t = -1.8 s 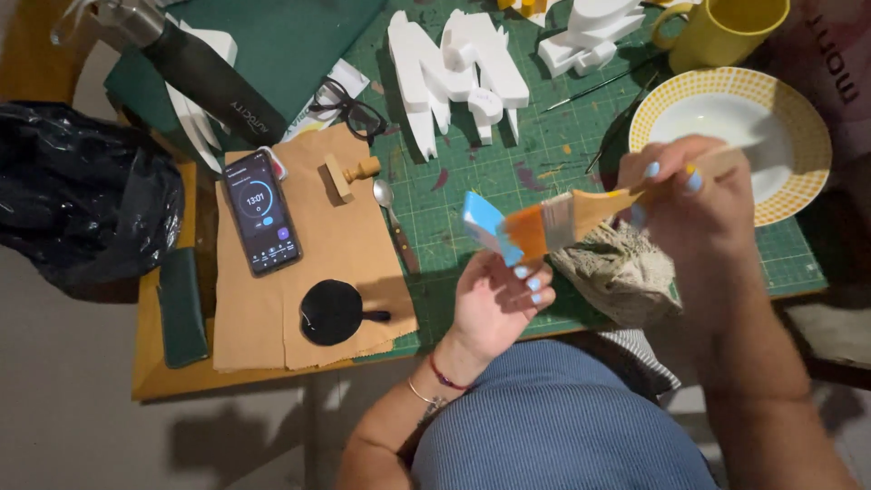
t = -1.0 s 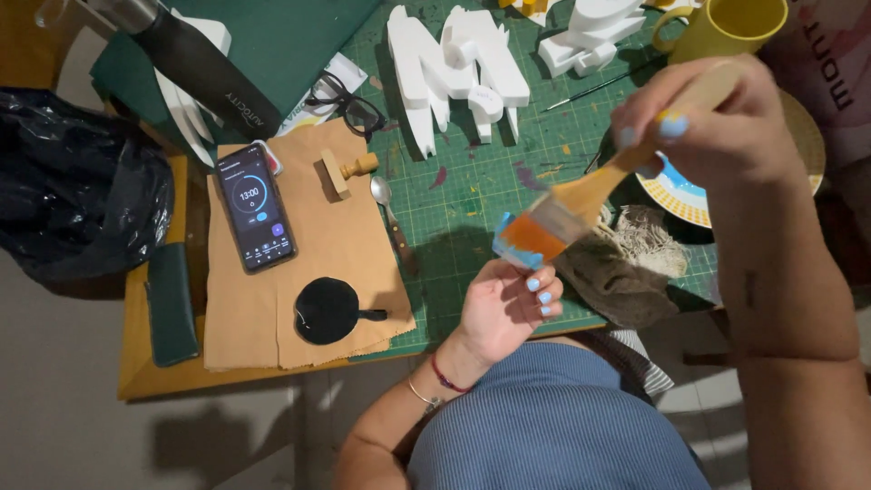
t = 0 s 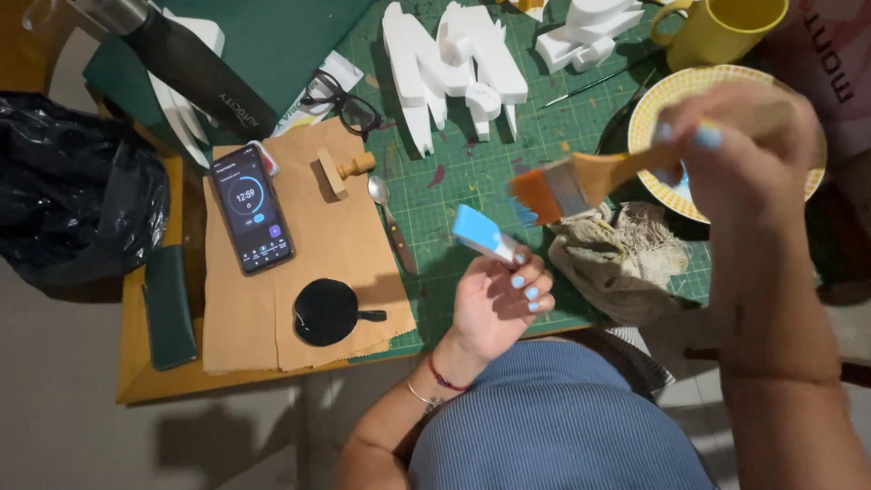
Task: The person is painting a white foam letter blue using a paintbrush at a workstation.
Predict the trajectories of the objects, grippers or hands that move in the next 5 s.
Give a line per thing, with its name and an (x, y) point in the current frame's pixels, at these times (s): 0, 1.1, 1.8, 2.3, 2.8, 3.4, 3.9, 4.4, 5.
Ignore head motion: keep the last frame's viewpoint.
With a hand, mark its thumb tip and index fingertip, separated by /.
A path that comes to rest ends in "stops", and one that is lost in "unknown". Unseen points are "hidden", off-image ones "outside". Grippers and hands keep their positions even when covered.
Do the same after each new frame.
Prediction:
wide wooden paintbrush: (619, 169) (539, 291) (776, 207) (796, 180) (794, 174) (783, 176) (681, 230) (646, 208) (637, 164)
long foam letter with blue paint: (485, 235) (467, 228) (484, 234) (483, 238) (487, 241) (488, 242) (497, 234) (504, 235) (513, 235)
left hand: (506, 258)/(514, 266) (501, 244)/(516, 257) (520, 248)/(524, 264) (521, 250)/(529, 266) (526, 254)/(532, 268) (525, 255)/(532, 268) (525, 249)/(538, 262) (534, 259)/(539, 273) (535, 255)/(540, 272)
right hand: (697, 132)/(669, 133) (564, 352)/(556, 329) (814, 237)/(842, 230) (847, 172)/(839, 175) (833, 167)/(833, 167) (817, 167)/(815, 166) (742, 230)/(724, 219) (705, 198)/(680, 192) (696, 153)/(665, 143)

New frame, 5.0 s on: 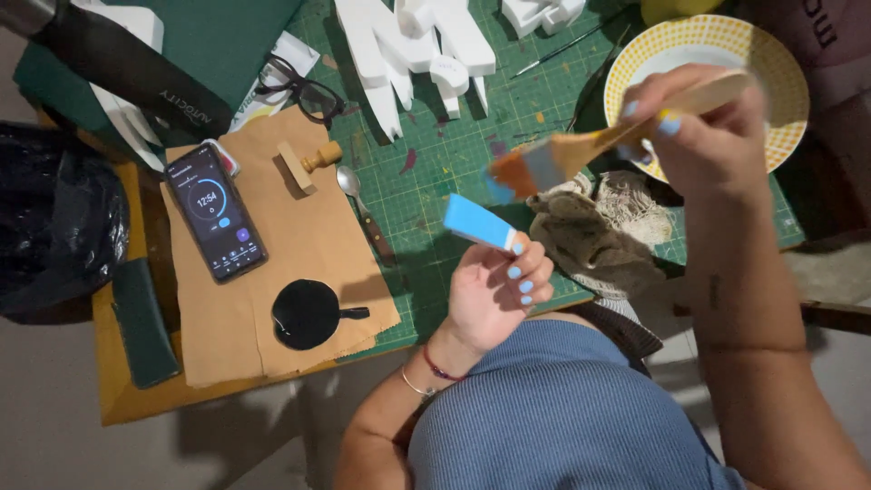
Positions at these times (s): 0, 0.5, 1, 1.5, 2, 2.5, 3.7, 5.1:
wide wooden paintbrush: (602, 140) (826, 115) (653, 229) (581, 223) (600, 222) (572, 213) (590, 219) (557, 237)
long foam letter with blue paint: (479, 225) (528, 208) (497, 143) (489, 169) (493, 161) (497, 154) (487, 161) (491, 161)
left hand: (504, 244)/(510, 261) (471, 237)/(469, 209) (459, 200)/(451, 194) (460, 218)/(456, 215) (465, 217)/(458, 217) (466, 221)/(459, 225) (441, 195)/(430, 196) (429, 194)/(420, 181)
right hand: (662, 124)/(629, 114) outside/(842, 169) (720, 283)/(723, 253) (617, 259)/(618, 242) (648, 245)/(644, 241) (605, 240)/(602, 226) (631, 248)/(631, 240) (595, 253)/(579, 251)

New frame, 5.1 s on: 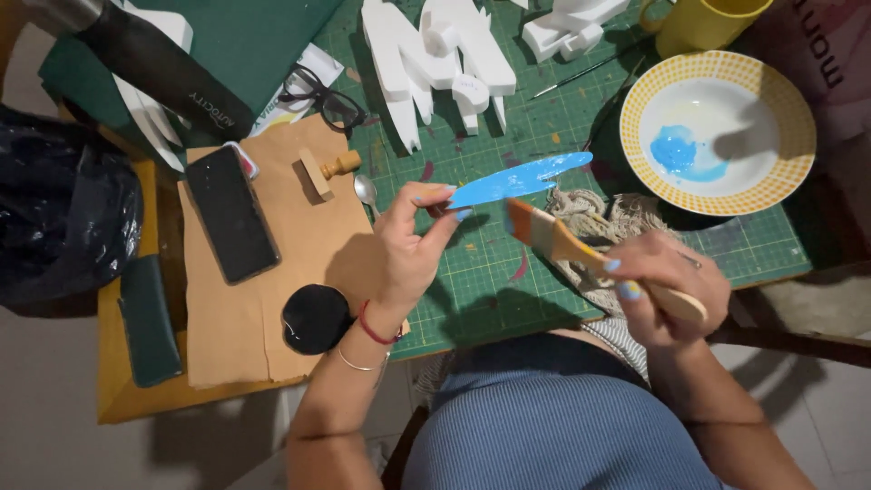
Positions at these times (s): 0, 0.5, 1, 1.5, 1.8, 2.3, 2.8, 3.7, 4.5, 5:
wide wooden paintbrush: (588, 256) (564, 254) (687, 197) (641, 233) (674, 214) (683, 220) (577, 217) (529, 232) (590, 237) (597, 236)
long foam letter with blue paint: (520, 180) (527, 187) (508, 186) (510, 185) (501, 179) (497, 170) (511, 152) (516, 172) (498, 164) (491, 162)
left hand: (456, 209)/(449, 195) (466, 214)/(461, 209) (446, 208)/(438, 200) (442, 208)/(430, 195) (439, 209)/(425, 193) (437, 197)/(421, 186) (444, 191)/(439, 171) (449, 193)/(445, 181) (428, 189)/(426, 177) (419, 189)/(417, 175)
right hand: (627, 273)/(609, 271) (605, 276)/(593, 260) (745, 207)/(730, 196) (688, 267)/(672, 245) (718, 244)/(703, 227) (739, 246)/(722, 229) (603, 240)/(588, 234) (559, 257)/(544, 250) (635, 262)/(619, 247) (640, 267)/(627, 246)

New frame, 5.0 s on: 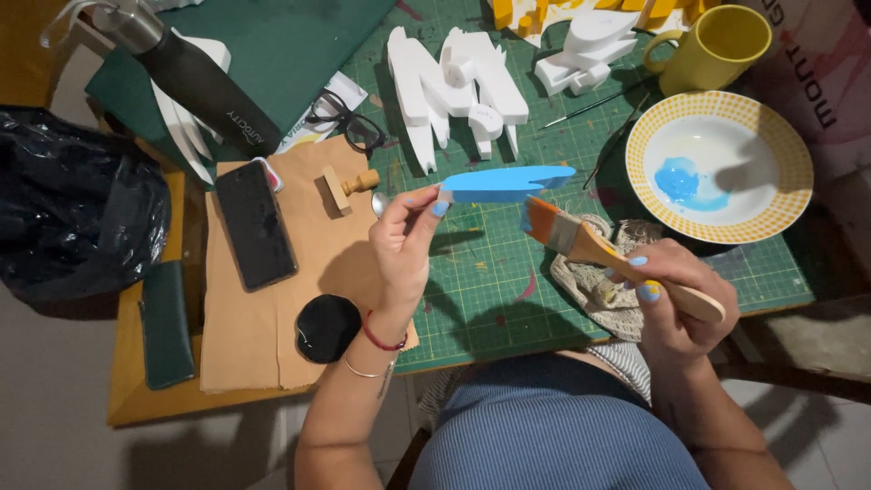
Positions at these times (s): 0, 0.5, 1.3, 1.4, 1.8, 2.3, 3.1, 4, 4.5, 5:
wide wooden paintbrush: (607, 255) (614, 253) (626, 261) (632, 258) (616, 235) (587, 242) (609, 211) (613, 205) (654, 254) (656, 228)
long foam letter with blue paint: (506, 184) (504, 183) (512, 184) (515, 188) (521, 182) (519, 183) (521, 200) (522, 209) (514, 199) (489, 175)
left hand: (438, 206)/(436, 194) (438, 206)/(435, 191) (481, 232)/(479, 230) (484, 238)/(485, 234) (489, 244)/(493, 243) (492, 246)/(494, 243) (492, 249)/(493, 248) (494, 253)/(495, 251) (474, 234)/(467, 223) (423, 200)/(419, 189)
right hand: (648, 284)/(636, 265) (660, 282)/(648, 263) (666, 302)/(660, 288) (679, 298)/(679, 279) (654, 265)/(648, 249) (608, 274)/(620, 255) (646, 219)/(641, 211) (640, 225)/(632, 205) (717, 287)/(679, 267) (709, 267)/(693, 250)

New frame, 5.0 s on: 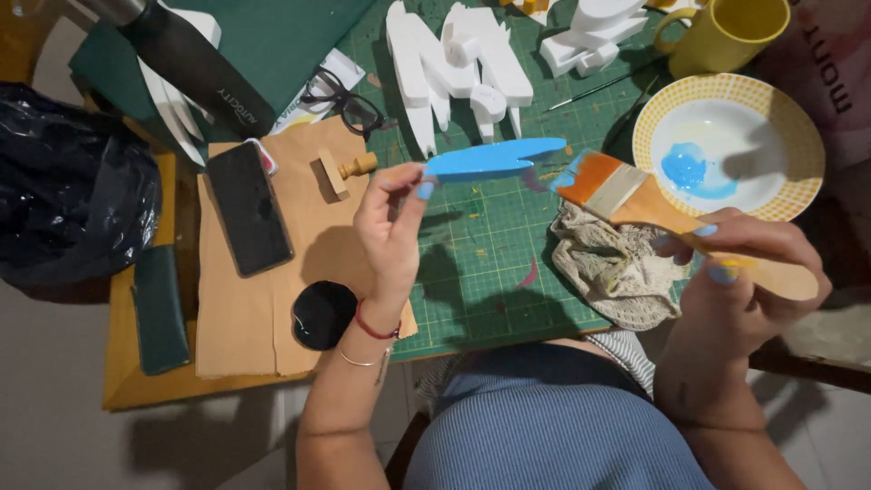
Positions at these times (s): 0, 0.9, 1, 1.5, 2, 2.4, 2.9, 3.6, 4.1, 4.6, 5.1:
wide wooden paintbrush: (667, 216) (543, 220) (565, 211) (804, 235) (800, 243) (612, 112) (479, 43) (473, 136) (625, 170) (650, 211) (624, 221)
long foam letter with blue paint: (493, 159) (504, 168) (497, 169) (517, 197) (504, 105) (397, 63) (339, 103) (411, 168) (480, 165) (493, 184) (498, 193)
small round white foam piece: (487, 102) (487, 102) (487, 102) (487, 102) (487, 102) (487, 102) (480, 100) (488, 206) (501, 213) stops
left hand: (423, 184)/(419, 173) (432, 180)/(430, 171) (431, 179)/(426, 169) (458, 183)/(459, 171) (448, 67)/(455, 49) (327, 26)/(326, 18) (277, 79)/(272, 77) (356, 143)/(364, 130) (449, 141)/(455, 137) (470, 159)/(479, 151) (479, 175)/(491, 163)
right hand: (723, 258)/(703, 240) (572, 255)/(560, 230) (589, 244)/(572, 220) (862, 286)/(859, 255) (850, 284)/(846, 260) (609, 159)/(603, 154) (481, 108)/(471, 57) (497, 198)/(471, 153) (628, 218)/(637, 199) (685, 256)/(692, 235) (656, 260)/(653, 243)

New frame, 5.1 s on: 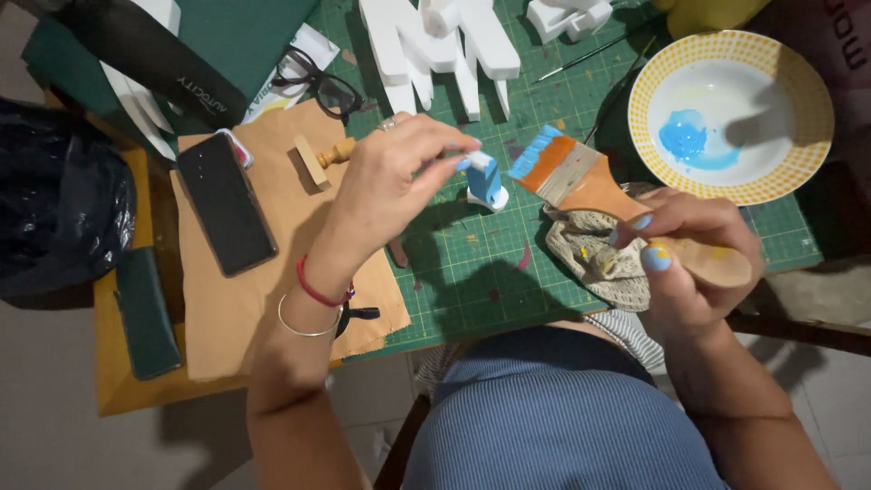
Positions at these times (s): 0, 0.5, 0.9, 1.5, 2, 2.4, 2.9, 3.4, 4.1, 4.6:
wide wooden paintbrush: (619, 204) (582, 216) (579, 218) (578, 220) (586, 219) (607, 198) (607, 152) (587, 146) stops
left hand: (462, 159)/(474, 146) (471, 158)/(473, 149) (471, 155)/(474, 152) (469, 160)/(479, 149) (441, 152)/(464, 138) (439, 156)/(467, 150) (435, 164)/(463, 165) (434, 163)/(460, 164) (436, 168)/(465, 170) (436, 170)/(464, 170)
right hand: (654, 246)/(650, 226) (607, 260)/(604, 246) (593, 270)/(590, 245) (590, 274)/(590, 247) (609, 263)/(607, 248) (637, 247)/(638, 228) (670, 170)/(656, 161) (642, 157)/(630, 145) stops

